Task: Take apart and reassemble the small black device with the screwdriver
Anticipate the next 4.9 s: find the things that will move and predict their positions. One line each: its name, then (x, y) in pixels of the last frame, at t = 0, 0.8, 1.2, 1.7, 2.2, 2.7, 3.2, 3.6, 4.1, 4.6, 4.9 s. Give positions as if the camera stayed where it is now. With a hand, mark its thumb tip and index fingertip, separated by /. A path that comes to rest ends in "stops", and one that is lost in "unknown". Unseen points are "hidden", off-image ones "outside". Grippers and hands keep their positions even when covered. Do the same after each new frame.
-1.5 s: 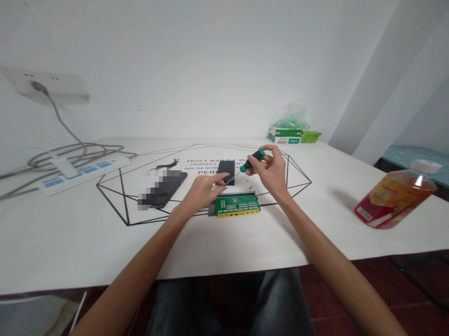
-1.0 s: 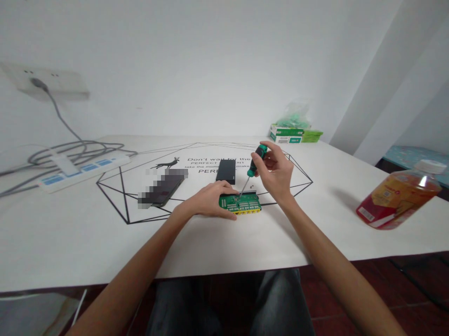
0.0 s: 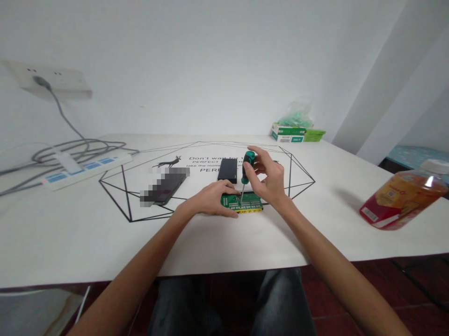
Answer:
green and black screwdriver: (246, 171) (243, 167) (237, 165) (240, 165) (245, 166) (243, 166) (240, 165) (241, 165) (241, 166) (243, 164) (244, 164)
right hand: (246, 166)/(246, 150) (238, 165)/(236, 151) (230, 158)/(230, 152) (230, 157)/(232, 152) (240, 160)/(240, 148) (237, 163)/(239, 148) (236, 165)/(235, 147) (236, 164)/(236, 146) (234, 166)/(236, 147) (238, 162)/(239, 146) (238, 162)/(239, 146)

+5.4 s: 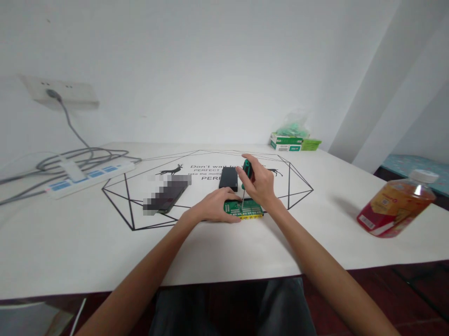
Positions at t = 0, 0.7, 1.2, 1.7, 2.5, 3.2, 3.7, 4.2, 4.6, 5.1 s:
left hand: (239, 221)/(242, 203) (238, 220)/(242, 203) (238, 221)/(241, 203) (239, 223)/(242, 203) (244, 208)/(245, 204) (244, 207)/(245, 209) (244, 208)/(244, 207) (245, 208)/(246, 211) stops

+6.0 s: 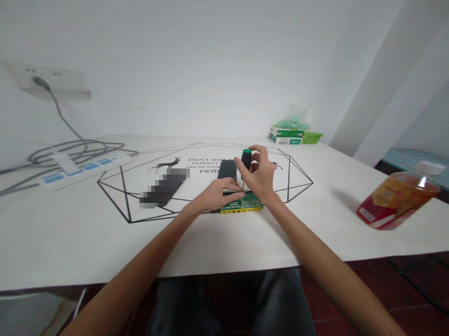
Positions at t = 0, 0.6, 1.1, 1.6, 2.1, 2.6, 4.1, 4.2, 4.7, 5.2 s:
green and black screwdriver: (246, 165) (247, 162) (246, 164) (246, 164) (248, 161) (248, 160) (250, 159) stops
left hand: (243, 195)/(246, 196) (222, 187)/(230, 181) (223, 188)/(230, 183) (223, 188)/(230, 184) (228, 186)/(226, 187) (230, 184)/(226, 186) (229, 180)/(229, 181) (229, 180)/(229, 181) (229, 182)/(231, 184) (230, 184)/(231, 182)
right hand: (239, 158)/(250, 151) (243, 158)/(253, 151) (242, 159)/(251, 152) (242, 159)/(251, 153) (248, 154)/(257, 148) (248, 153)/(258, 148) (253, 149)/(263, 144) (253, 149)/(262, 145) (249, 151)/(259, 140) (248, 153)/(258, 139)

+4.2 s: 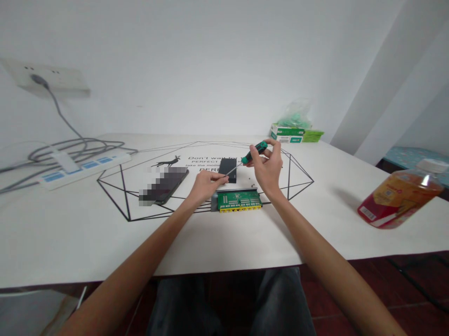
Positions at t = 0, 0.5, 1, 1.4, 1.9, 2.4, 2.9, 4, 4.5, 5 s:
green and black screwdriver: (250, 157) (248, 155) (249, 154) (247, 156) (236, 161) (233, 162) (224, 161) stops
left hand: (228, 179)/(229, 180) (229, 180)/(231, 183) (230, 183)/(231, 181) (221, 192)/(226, 187) (220, 194)/(224, 193) (220, 194)/(224, 193) (219, 195)/(223, 192) (221, 191)/(223, 190) (227, 189)/(228, 187) (225, 188)/(228, 189)
right hand: (252, 147)/(262, 143) (249, 149)/(259, 138) (248, 151)/(258, 137) (246, 152)/(255, 137) (233, 161)/(239, 143) (231, 162)/(234, 144) (219, 155)/(218, 145) (222, 158)/(223, 143) stops

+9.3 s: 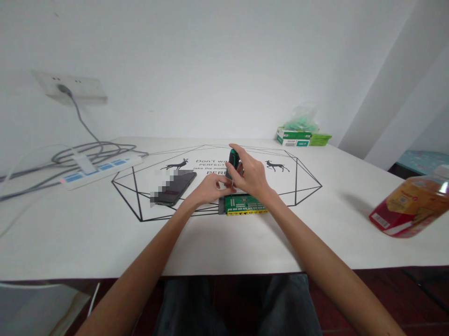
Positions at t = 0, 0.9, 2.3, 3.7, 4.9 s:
green and black screwdriver: (234, 164) (232, 163) (234, 164) (269, 152) hidden
black device base with green circuit board and yellow ports: (244, 204) (244, 204) (244, 204) (245, 204) (250, 159)
left hand: (234, 191)/(234, 192) (233, 191)/(234, 193) (233, 193)/(235, 194) (237, 219)/(241, 192) (237, 148)/(243, 161)
right hand: (230, 164)/(230, 146) (229, 165)/(228, 146) (229, 165)/(231, 149) (264, 145)/(271, 137) (252, 153)/(258, 168)

